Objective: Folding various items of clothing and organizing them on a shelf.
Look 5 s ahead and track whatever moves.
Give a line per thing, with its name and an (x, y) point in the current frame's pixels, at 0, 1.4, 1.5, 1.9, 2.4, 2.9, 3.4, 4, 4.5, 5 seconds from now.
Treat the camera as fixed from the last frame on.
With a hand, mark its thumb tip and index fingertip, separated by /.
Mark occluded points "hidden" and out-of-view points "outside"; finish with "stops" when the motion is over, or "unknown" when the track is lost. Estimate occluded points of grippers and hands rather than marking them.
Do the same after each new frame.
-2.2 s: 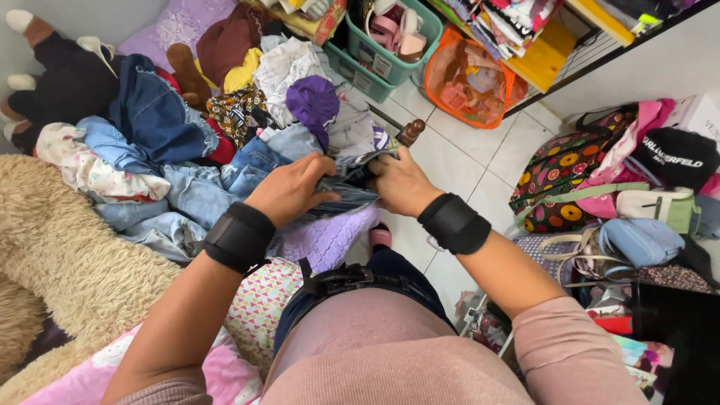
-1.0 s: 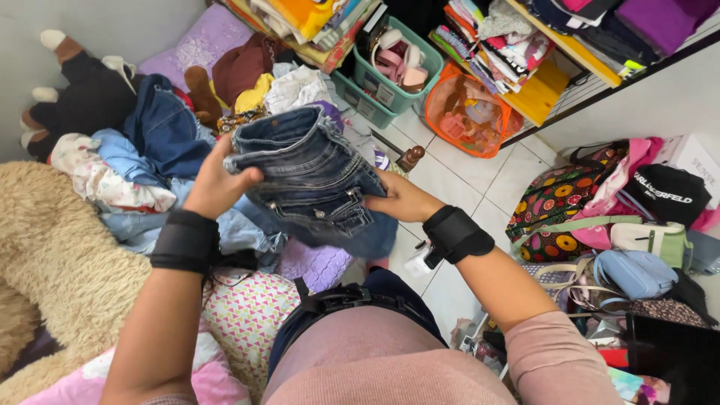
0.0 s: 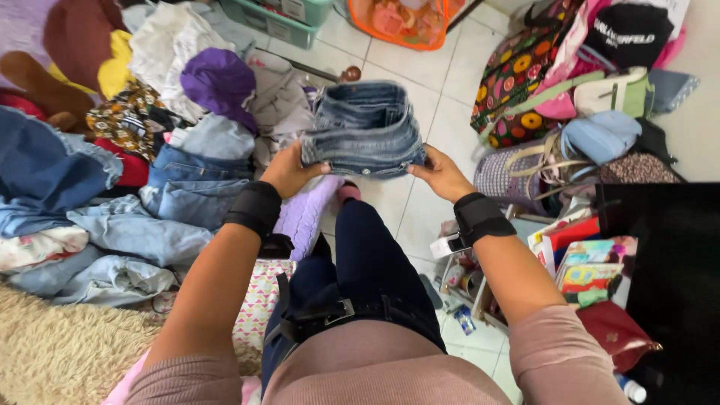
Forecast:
dark blue folded denim shorts: (362, 133) outside outside outside hidden hidden outside outside hidden hidden
left hand: (325, 168)/(318, 143) (348, 4)/outside outside outside unknown
right hand: (408, 168)/(406, 150) outside outside outside unknown

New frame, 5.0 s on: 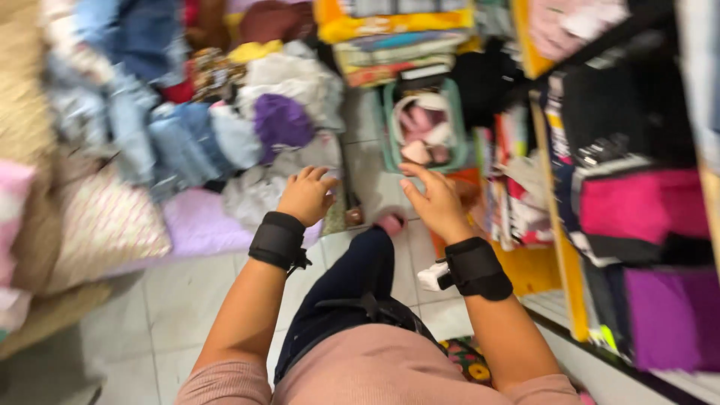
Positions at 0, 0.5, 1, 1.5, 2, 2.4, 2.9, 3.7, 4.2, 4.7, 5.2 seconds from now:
light blue denim shirt with striped sleeves: (129, 126) (129, 126) (129, 126) (114, 103) (66, 147) (24, 102) (119, 134) (176, 170) (251, 209) (348, 349) (363, 383)
left hand: (331, 200)/(336, 185) (186, 210)/(175, 189) (152, 174)/(146, 151) (154, 153)/(152, 133) outside outside (79, 190)/(70, 154) (166, 135)/(171, 97) (221, 208)/(245, 146) (351, 312)/(380, 301) (379, 300)/(383, 295)
right hand: (405, 180)/(406, 161) (260, 190)/(260, 177) (161, 181)/(156, 165) (196, 179)/(200, 165) (148, 172)/(143, 111) (118, 118)/(120, 116) (79, 82)/(92, 109) (154, 202)/(212, 157) (304, 219)/(297, 204) (397, 389)/(391, 379) outside

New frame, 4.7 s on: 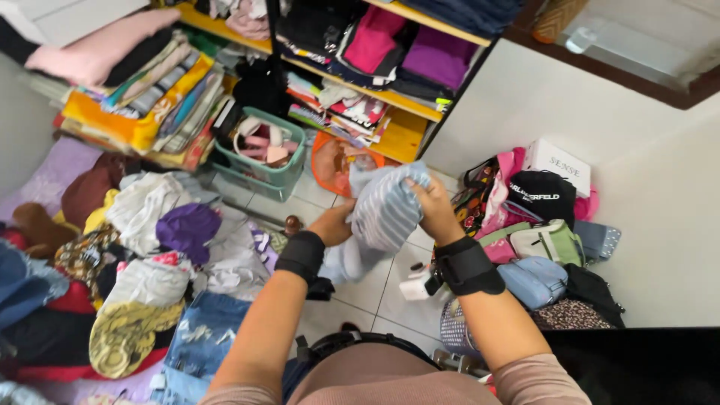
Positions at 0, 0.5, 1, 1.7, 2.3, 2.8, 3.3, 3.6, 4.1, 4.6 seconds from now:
light blue denim shirt with striped sleeves: (377, 219) (405, 223) (380, 240) (350, 258) (366, 250) (351, 225) (360, 231) (366, 238) (357, 226) (347, 211)
left hand: (359, 224)/(363, 198) (361, 196)/(363, 205) (374, 227)/(369, 219) (324, 238)/(327, 228) (327, 240)/(332, 222) (336, 240)/(349, 213) (337, 236)/(347, 212) (344, 233)/(350, 207) (331, 228)/(332, 211) (284, 228)/(286, 203)
right hand: (408, 181)/(402, 185) (432, 202)/(423, 190) (399, 240)/(397, 219) (349, 259)/(348, 224) (368, 248)/(358, 238) (363, 221)/(364, 189) (372, 221)/(374, 202) (375, 216)/(374, 202) (370, 215)/(370, 203) (387, 208)/(392, 197)

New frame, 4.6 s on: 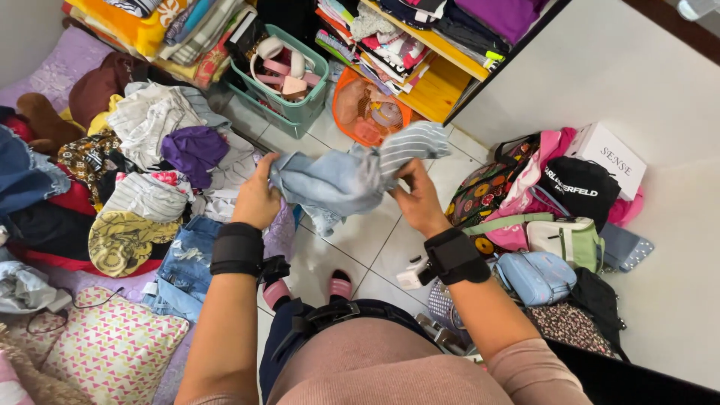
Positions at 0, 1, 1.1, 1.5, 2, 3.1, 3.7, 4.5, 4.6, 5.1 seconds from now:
light blue denim shirt with striped sleeves: (343, 182) (419, 159) (425, 163) (403, 192) (336, 248) (377, 201) (366, 208) (303, 208) (243, 234) outside
left hand: (272, 187)/(278, 160) (337, 228)/(322, 198) (337, 209)/(329, 189) (353, 196)/(351, 168) (339, 235)/(336, 214) (319, 233)/(315, 206) (266, 189)/(254, 184) (211, 294)/(229, 279) (138, 300)/(142, 289) (158, 390)/(111, 387)
right hand: (388, 187)/(396, 177) (478, 168)/(542, 100) (517, 146)/(588, 80) (479, 195)/(503, 167) (342, 243)/(342, 227) (409, 190)/(403, 168) (433, 177)/(453, 189) (324, 116)/(324, 94) (245, 147)/(225, 104) outside

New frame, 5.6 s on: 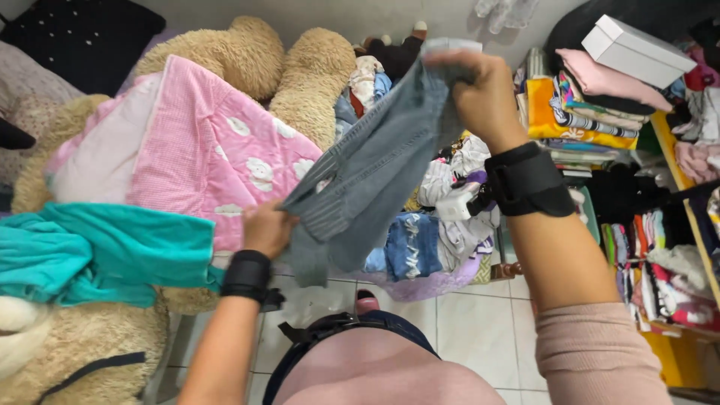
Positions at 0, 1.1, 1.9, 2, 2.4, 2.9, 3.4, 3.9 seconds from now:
light blue denim shirt with striped sleeves: (366, 169) (319, 133) outside outside (192, 150) (165, 156) (160, 144) (159, 141)
left hand: (298, 221)/(293, 216) (179, 230)/(169, 221) outside outside (214, 274)/(210, 255) (68, 176)/(64, 185) (30, 129)/(19, 128) (72, 123)/(88, 95)
right hand: (464, 88)/(430, 61) outside unknown

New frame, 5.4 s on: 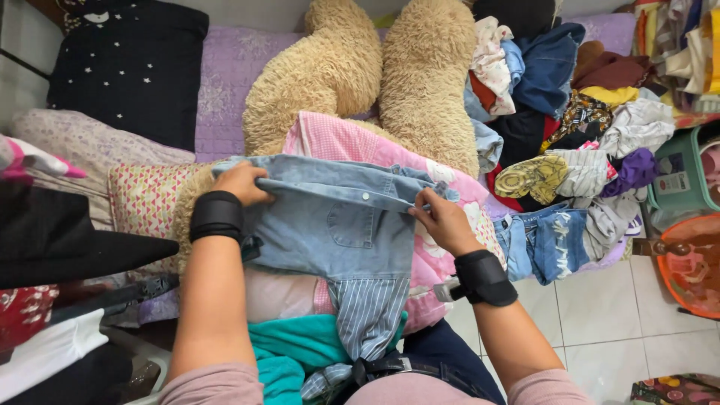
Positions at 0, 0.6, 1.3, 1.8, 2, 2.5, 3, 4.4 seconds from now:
light blue denim shirt with striped sleeves: (338, 231) (346, 233) (343, 226) (348, 228) (344, 227) (347, 233) (323, 240) (342, 270)
left hand: (271, 198)/(267, 180) (288, 182)/(289, 164) (345, 181)/(343, 152) (306, 203)/(294, 183) (246, 167)/(242, 161) (264, 182)/(277, 171) (198, 270)/(206, 257) (218, 322)/(227, 304)
right hand: (409, 212)/(421, 208) (406, 184)/(412, 179) (411, 196)/(409, 190) (427, 190)/(427, 183) (417, 179)/(423, 173) (410, 207)/(413, 188) (421, 265)/(413, 245) (456, 319)/(432, 280)

